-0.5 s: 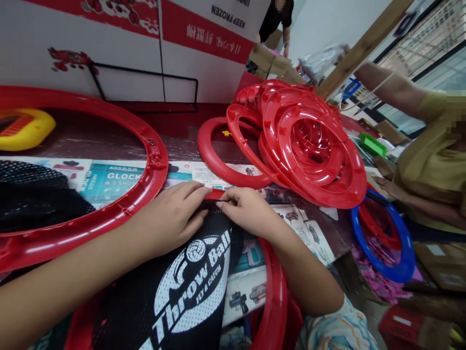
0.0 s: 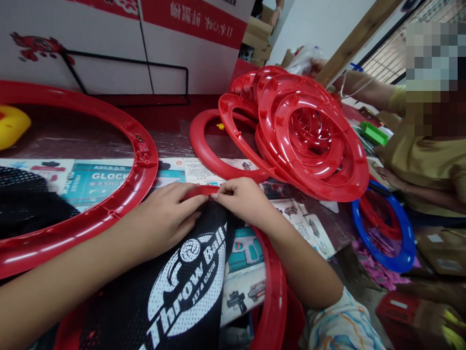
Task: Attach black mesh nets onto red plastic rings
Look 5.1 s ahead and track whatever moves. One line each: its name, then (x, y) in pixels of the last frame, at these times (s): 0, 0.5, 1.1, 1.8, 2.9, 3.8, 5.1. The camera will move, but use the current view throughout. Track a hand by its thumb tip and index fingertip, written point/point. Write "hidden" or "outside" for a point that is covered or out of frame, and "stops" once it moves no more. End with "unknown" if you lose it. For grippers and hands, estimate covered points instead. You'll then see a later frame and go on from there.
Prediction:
black mesh net with white logo: (175, 287) (176, 283) (173, 284) (172, 284) (177, 275) (174, 281) (172, 283)
left hand: (196, 210)/(207, 198) (196, 208)/(205, 198) (181, 197)/(184, 193) (187, 198)/(196, 184) (186, 203)/(204, 190) (182, 205)/(206, 190) (195, 208)/(202, 193)
right hand: (216, 194)/(217, 202) (213, 193)/(215, 201) (221, 212)/(217, 214) (214, 206)/(214, 210) (219, 185)/(221, 192) (217, 197)/(223, 202) (215, 211)/(226, 215)

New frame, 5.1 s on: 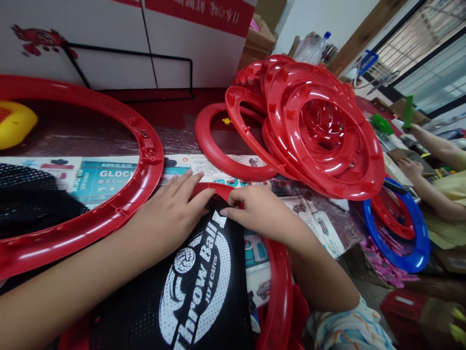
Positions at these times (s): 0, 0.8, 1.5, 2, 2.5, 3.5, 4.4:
left hand: (202, 206)/(209, 191) (195, 207)/(219, 196) (189, 204)/(212, 191) (195, 204)/(199, 193) (205, 210)/(213, 191) (202, 211)/(221, 198) (204, 210)/(220, 192)
right hand: (222, 210)/(234, 214) (237, 197)/(243, 203) (233, 210)/(243, 213) (229, 218)/(230, 223) (226, 215)/(223, 222) (240, 196)/(232, 186) (236, 189)/(227, 183)

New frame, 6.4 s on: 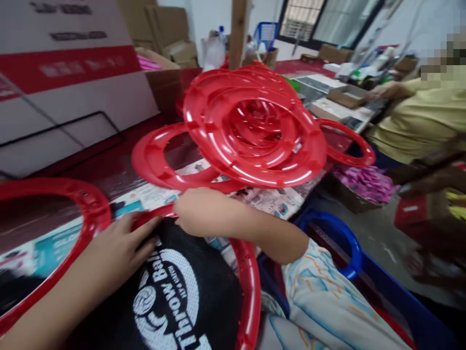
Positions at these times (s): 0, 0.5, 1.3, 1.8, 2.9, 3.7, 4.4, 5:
black mesh net with white logo: (157, 297) (155, 304) (145, 311) (147, 312) (143, 314) (146, 310) (147, 312) (151, 311)
glossy red plastic ring frame: (160, 301) (160, 306) (140, 318) (143, 318) (136, 320) (139, 314) (141, 318) (142, 319)
left hand: (155, 234)/(160, 218) (150, 233)/(155, 209) (157, 219)/(164, 219) (157, 215)/(159, 221) (153, 224)/(168, 208) (152, 228)/(173, 211) (154, 222)/(164, 209) (156, 231)/(180, 211)

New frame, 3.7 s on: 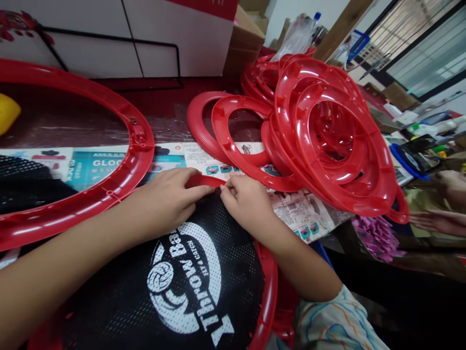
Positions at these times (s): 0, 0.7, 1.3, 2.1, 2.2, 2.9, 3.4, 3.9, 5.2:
black mesh net with white logo: (167, 277) (167, 279) (169, 279) (169, 279) (170, 277) (180, 269) (164, 279) stops
glossy red plastic ring frame: (160, 278) (161, 283) (159, 283) (160, 283) (161, 280) (177, 269) (157, 281) stops
left hand: (191, 196)/(214, 187) (197, 191)/(206, 181) (192, 200)/(220, 190) (195, 200)/(220, 191) (193, 200)/(220, 191) (192, 201)/(217, 194) (191, 199)/(217, 192) stops
right hand: (225, 185)/(226, 196) (229, 215)/(229, 213) (238, 194)/(237, 201) (237, 190)/(236, 197) (237, 191)/(237, 198) (238, 226)/(242, 233) (247, 208)/(248, 221) (249, 210)/(251, 223) (242, 202)/(244, 214)

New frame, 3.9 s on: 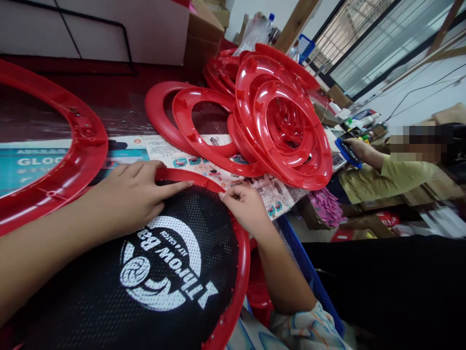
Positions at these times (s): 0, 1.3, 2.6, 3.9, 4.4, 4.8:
left hand: (159, 192)/(186, 180) (162, 194)/(186, 180) (162, 179)/(165, 174) stops
right hand: (221, 194)/(224, 205) (214, 187)/(216, 197) (229, 217)/(231, 226) (230, 208)/(235, 215) stops

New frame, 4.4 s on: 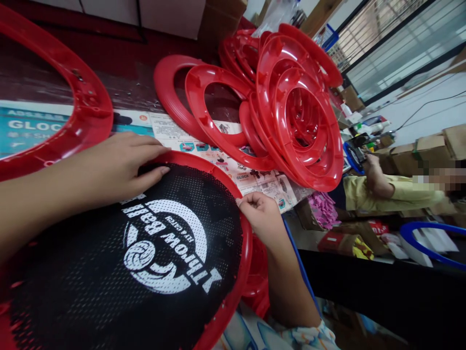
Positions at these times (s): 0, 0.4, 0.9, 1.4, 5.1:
right hand: (236, 199)/(240, 206) (237, 201)/(239, 209) (234, 211)/(238, 222) (240, 213)/(243, 225) unknown

